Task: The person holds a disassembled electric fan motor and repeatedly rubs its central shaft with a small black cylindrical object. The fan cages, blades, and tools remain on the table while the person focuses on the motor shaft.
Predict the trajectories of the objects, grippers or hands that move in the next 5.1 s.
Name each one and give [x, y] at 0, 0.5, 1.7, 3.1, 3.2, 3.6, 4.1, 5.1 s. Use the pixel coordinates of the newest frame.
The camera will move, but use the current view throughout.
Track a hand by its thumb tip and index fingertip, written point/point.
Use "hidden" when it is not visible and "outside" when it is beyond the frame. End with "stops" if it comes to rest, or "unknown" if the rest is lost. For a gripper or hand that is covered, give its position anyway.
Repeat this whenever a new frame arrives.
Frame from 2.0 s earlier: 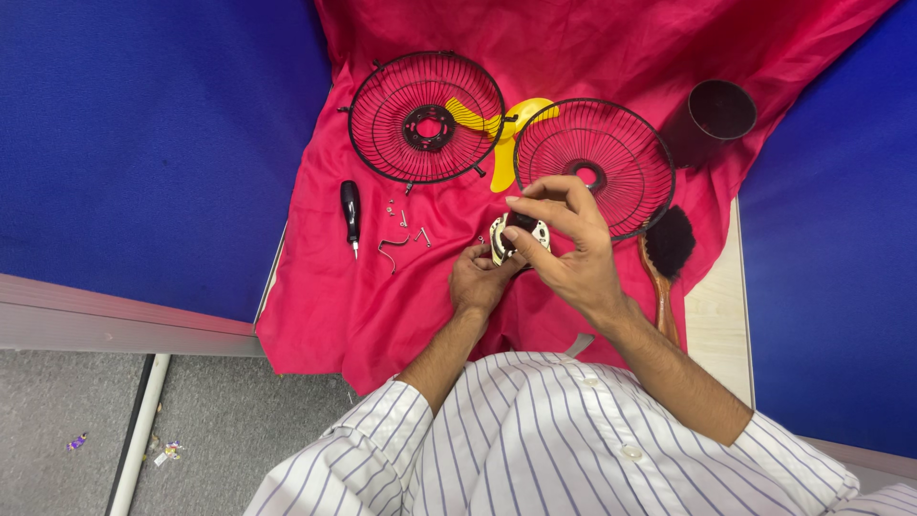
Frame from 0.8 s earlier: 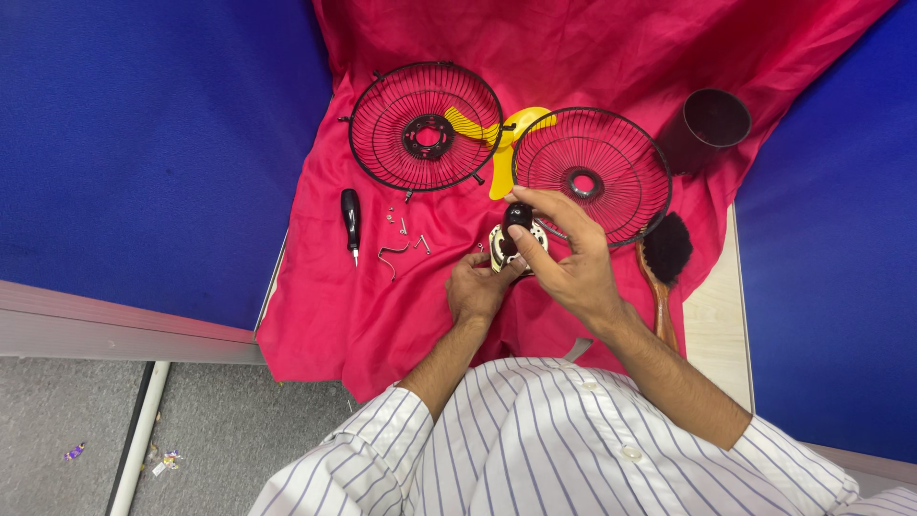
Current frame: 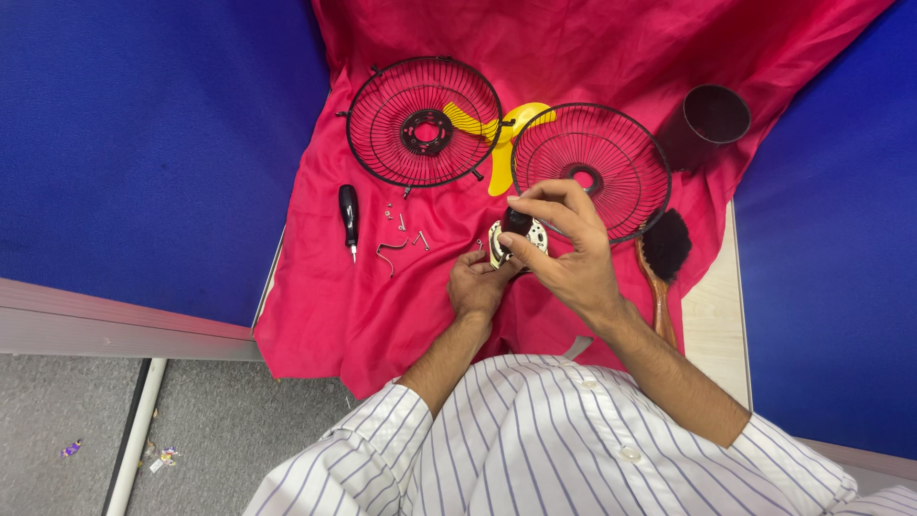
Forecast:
right hand: [507, 240]/[513, 201] [519, 225]/[520, 196] [520, 231]/[510, 200] [509, 240]/[508, 202] [505, 237]/[502, 203] [516, 228]/[508, 198] [516, 236]/[511, 201] [524, 224]/[512, 193]

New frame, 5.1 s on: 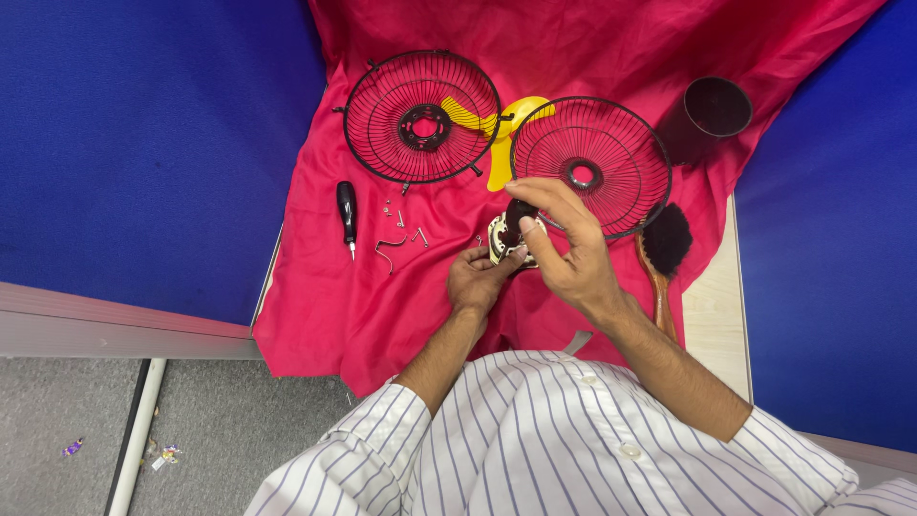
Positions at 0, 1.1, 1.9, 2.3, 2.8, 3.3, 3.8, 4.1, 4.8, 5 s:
right hand: [525, 224]/[513, 192] [517, 232]/[513, 197] [510, 234]/[509, 201] [512, 230]/[511, 199] [527, 224]/[516, 190] [506, 237]/[506, 199] [522, 224]/[511, 187] [514, 232]/[509, 199] stops

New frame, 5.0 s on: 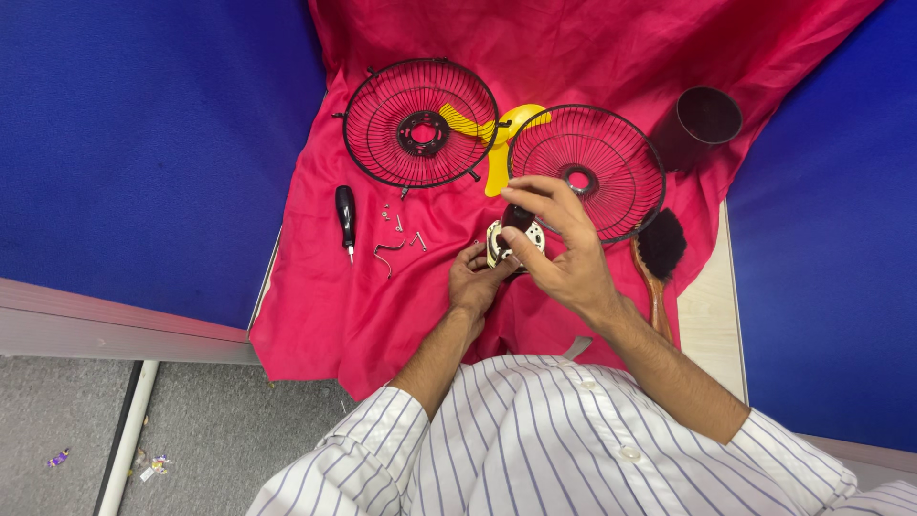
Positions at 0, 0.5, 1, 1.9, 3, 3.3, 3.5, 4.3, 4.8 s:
left hand: [515, 258]/[487, 245] [516, 258]/[489, 245] [516, 257]/[488, 243] [515, 258]/[487, 243] [515, 258]/[489, 243] [515, 256]/[499, 246] [512, 256]/[498, 250] stops

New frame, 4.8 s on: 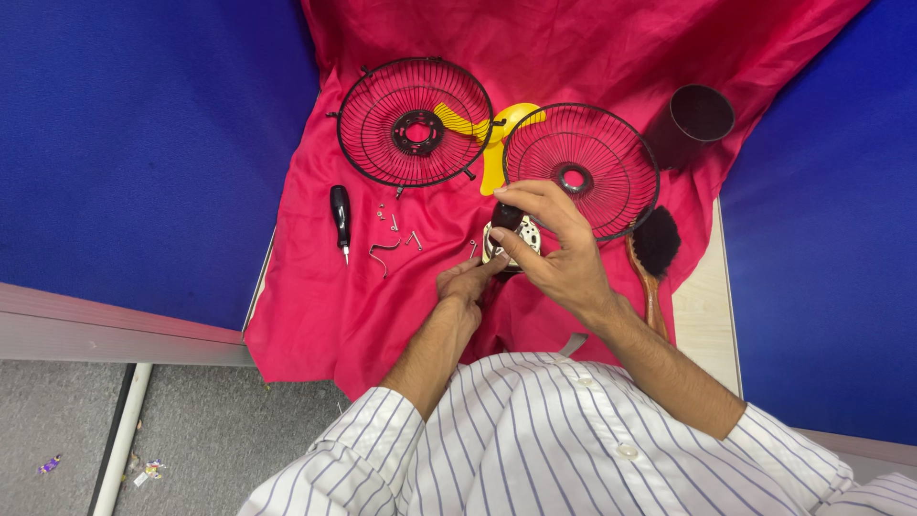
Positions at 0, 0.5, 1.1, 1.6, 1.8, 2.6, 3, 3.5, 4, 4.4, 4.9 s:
black-handled screwdriver: [506, 218] [509, 216] [513, 211] [509, 212] [512, 213] [516, 211] [528, 203] [531, 204] [540, 205] [535, 212] [531, 216]
right hand: [494, 238]/[500, 196] [499, 236]/[503, 194] [514, 226]/[505, 183] [495, 232]/[502, 188] [501, 231]/[507, 191] [507, 229]/[513, 189] [517, 220]/[526, 179] [522, 216]/[533, 178] [535, 214]/[549, 175] [527, 224]/[538, 186] [523, 228]/[534, 191]

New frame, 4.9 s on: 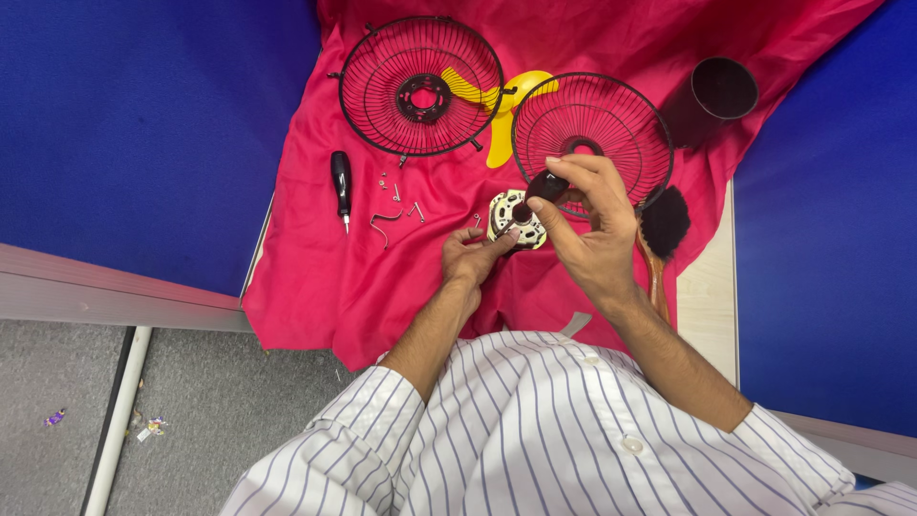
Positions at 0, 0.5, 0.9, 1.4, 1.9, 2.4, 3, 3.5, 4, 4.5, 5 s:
black-handled screwdriver: [542, 191] [538, 187] [530, 192] [523, 184] [519, 193] [526, 181] [523, 180] [522, 178] [523, 186] [530, 181] [542, 181]
right hand: [532, 204]/[546, 164] [534, 203]/[541, 158] [514, 207]/[522, 167] [525, 197]/[520, 162] [503, 204]/[507, 168] [533, 197]/[523, 156] [526, 188]/[516, 149] [522, 189]/[521, 145] [508, 206]/[516, 164] [517, 198]/[526, 155] [532, 189]/[545, 147]

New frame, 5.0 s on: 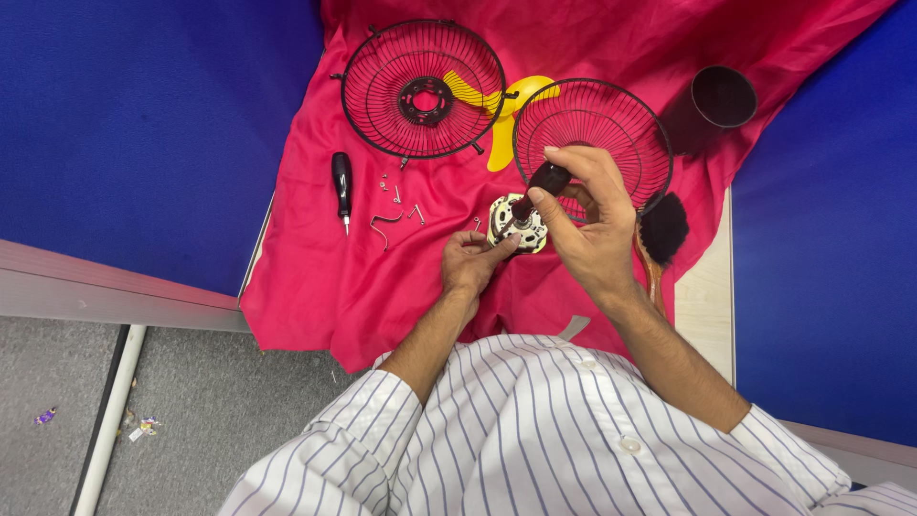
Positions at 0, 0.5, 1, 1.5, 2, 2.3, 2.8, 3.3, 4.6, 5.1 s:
black-handled screwdriver: [543, 185] [535, 193] [535, 194] [535, 192] [526, 189] [521, 194] [524, 195] [529, 190] [537, 183] [527, 183]
right hand: [533, 193]/[546, 151] [521, 206]/[533, 165] [524, 201]/[530, 163] [533, 204]/[530, 166] [512, 209]/[520, 165] [512, 212]/[519, 171] [513, 212]/[520, 171] [515, 211]/[528, 168] [527, 196]/[535, 154] [525, 196]/[530, 153]

